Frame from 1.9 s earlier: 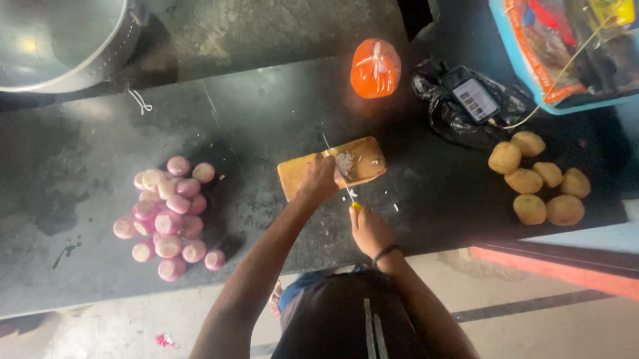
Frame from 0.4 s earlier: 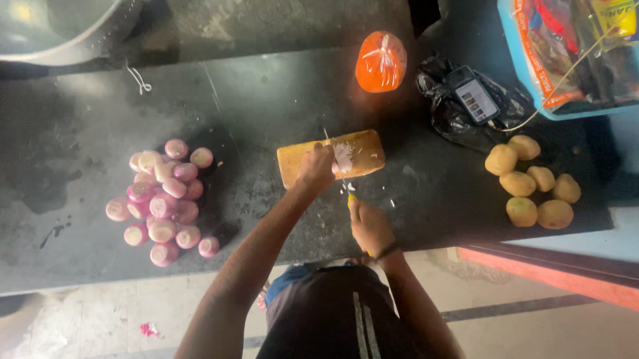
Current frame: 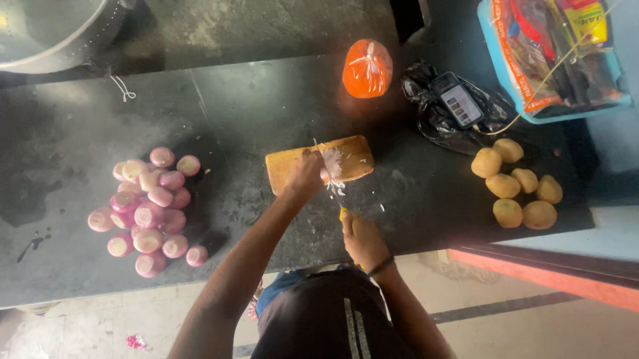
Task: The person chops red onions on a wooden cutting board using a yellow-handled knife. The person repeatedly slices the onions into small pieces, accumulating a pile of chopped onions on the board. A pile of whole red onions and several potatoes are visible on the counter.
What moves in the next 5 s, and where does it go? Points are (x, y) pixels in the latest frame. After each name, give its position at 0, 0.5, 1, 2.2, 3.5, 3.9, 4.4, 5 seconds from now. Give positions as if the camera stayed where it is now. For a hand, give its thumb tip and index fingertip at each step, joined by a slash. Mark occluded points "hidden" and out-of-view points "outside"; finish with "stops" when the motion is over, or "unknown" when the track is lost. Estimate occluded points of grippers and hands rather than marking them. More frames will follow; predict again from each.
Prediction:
yellow-handled knife: (336, 194) (335, 189) (323, 172) (340, 196) (330, 188) (326, 179) stops
peeled red onion: (326, 168) (326, 163) (325, 160) (335, 168) (338, 160) stops
right hand: (346, 214)/(345, 225) (347, 212)/(347, 231) (331, 192)/(334, 208) (345, 217)/(350, 225) (329, 207)/(330, 215) (325, 191)/(325, 215) (339, 190)/(334, 210) (331, 197)/(335, 213)

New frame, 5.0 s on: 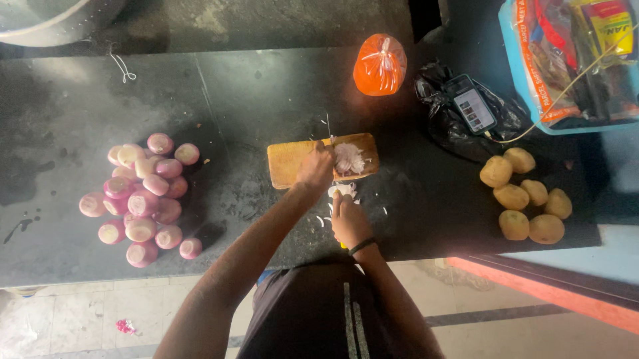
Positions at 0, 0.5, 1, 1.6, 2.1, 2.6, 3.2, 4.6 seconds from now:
yellow-handled knife: (334, 177) (338, 189) (333, 183) (330, 176) (373, 178) (363, 207) (352, 203) (345, 191)
peeled red onion: (342, 159) (344, 162) (342, 158) (342, 154) (343, 162) (328, 204) stops
peeled red onion: (191, 248) (191, 248) (191, 248) (191, 248) (191, 248) (191, 248) (237, 218) (328, 169)
left hand: (323, 169)/(328, 155) (324, 173)/(328, 162) (321, 169)/(326, 152) (322, 163)/(326, 156) (324, 165)/(342, 142) (268, 212)/(274, 202) (243, 224)/(234, 210) (326, 167)/(329, 160)
right hand: (334, 196)/(337, 212) (344, 208)/(341, 228) (340, 196)/(337, 216) (337, 189)/(336, 213) (385, 193)/(390, 205) (372, 230)/(367, 241) (354, 224)/(352, 234) (354, 212)/(356, 225)

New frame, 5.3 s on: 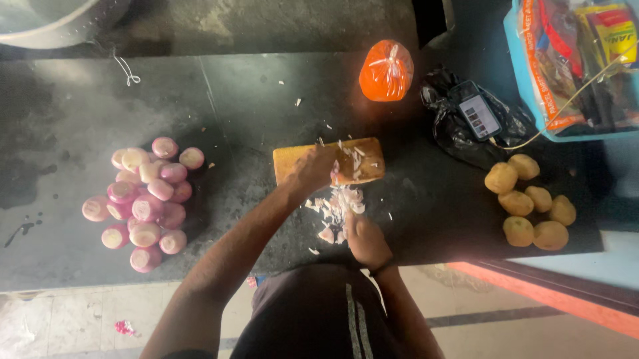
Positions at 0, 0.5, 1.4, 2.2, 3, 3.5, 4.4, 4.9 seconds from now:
yellow-handled knife: (342, 197) (347, 207) (340, 194) (347, 202) (331, 182) (355, 211) (345, 191) (347, 195)
peeled red onion: (332, 171) (331, 172) (330, 162) (330, 162) (328, 154) (332, 166) stops
left hand: (329, 164)/(337, 156) (329, 168)/(334, 163) (324, 162)/(328, 157) (320, 165)/(331, 165) (317, 161)/(323, 156) (323, 169)/(336, 159) (321, 176)/(328, 161) (323, 176)/(325, 162)
right hand: (348, 211)/(350, 223) (352, 222)/(351, 224) (344, 208)/(345, 216) (352, 220)/(350, 218) (341, 198)/(341, 204) (374, 223)/(356, 248) (355, 207)/(347, 222) (348, 214)/(354, 214)

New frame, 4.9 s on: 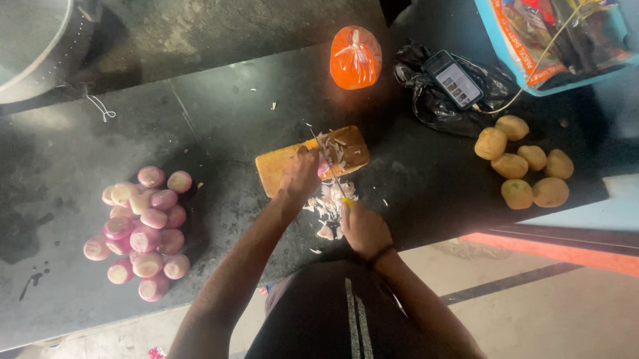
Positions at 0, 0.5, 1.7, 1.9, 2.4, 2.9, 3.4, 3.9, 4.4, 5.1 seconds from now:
yellow-handled knife: (339, 187) (333, 175) (335, 182) (336, 182) (328, 178) (336, 198) (343, 187) (337, 181) (339, 188) (337, 192)
peeled red onion: (321, 165) (319, 164) (323, 160) (325, 161) (323, 163) (324, 161) (332, 156) (327, 154) stops
left hand: (314, 173)/(313, 159) (317, 166)/(314, 159) (309, 168)/(312, 158) (309, 168)/(312, 160) (309, 169)/(312, 161) (310, 168)/(313, 161) (324, 158)/(320, 145) (311, 169)/(319, 154) stops
right hand: (343, 206)/(350, 205) (337, 191)/(347, 197) (337, 200)/(349, 206) (337, 200)/(344, 209) (332, 194)/(336, 201) (344, 217)/(347, 227) (342, 208)/(347, 197) (339, 190)/(349, 201) (342, 206)/(348, 212) (342, 207)/(346, 220)

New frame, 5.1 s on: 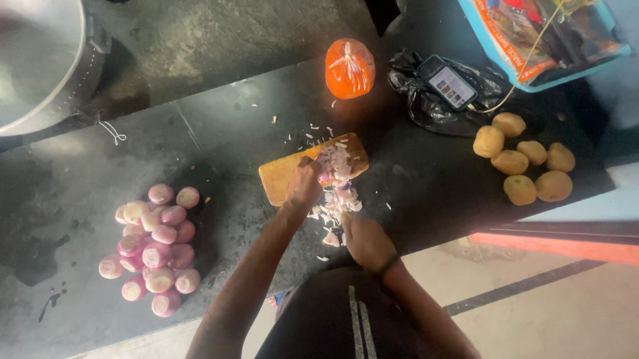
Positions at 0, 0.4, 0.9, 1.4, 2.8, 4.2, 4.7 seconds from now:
yellow-handled knife: (339, 203) (342, 210) (334, 184) (333, 150) (320, 183) (359, 191) (334, 212)
peeled red onion: (329, 169) (328, 168) (300, 155) (322, 137) (334, 155) (344, 188) (334, 199)
left hand: (312, 179)/(322, 170) (312, 178)/(319, 172) (311, 167)/(311, 163) (351, 160)/(351, 158) (310, 173)/(315, 162) (311, 196)/(324, 164) (230, 196)/(229, 192)
right hand: (345, 218)/(350, 231) (342, 223)/(344, 227) (338, 212)/(334, 209) (346, 186)/(347, 184) (319, 191)/(327, 214) (374, 202)/(383, 211) (346, 223)/(343, 237)

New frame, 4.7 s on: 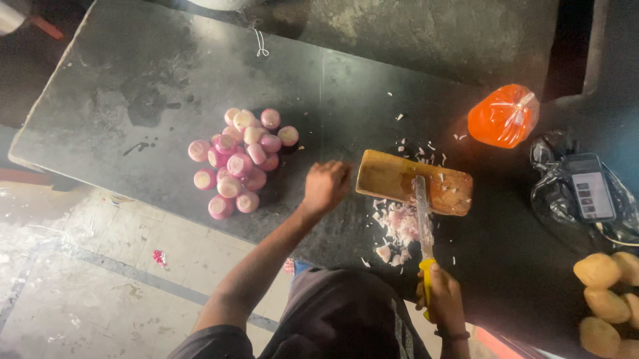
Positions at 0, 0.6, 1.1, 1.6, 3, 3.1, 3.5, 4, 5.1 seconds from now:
yellow-handled knife: (426, 247) (420, 241) (449, 244) (445, 239) (429, 228) (433, 235) (427, 222) (431, 225) (461, 238)
peeled red onion: (271, 119) (319, 122) (416, 181) (413, 186) (413, 192) (411, 191) (414, 188) (410, 185) (422, 185)
left hand: (347, 172)/(349, 168) (332, 124)/(327, 109) (431, 195)/(434, 177) (419, 193)/(426, 187) (426, 197)/(436, 196) (424, 194)/(430, 191) (425, 194)/(437, 195) (422, 191)/(428, 188) (432, 191)/(434, 179)
right hand: (434, 267)/(419, 275) (420, 264)/(417, 267) (449, 263)/(434, 273) (447, 267)/(445, 264) (417, 253)/(424, 253) (434, 250)/(425, 261) (421, 247)/(424, 247) (421, 247)/(426, 244) (458, 254)/(444, 266)

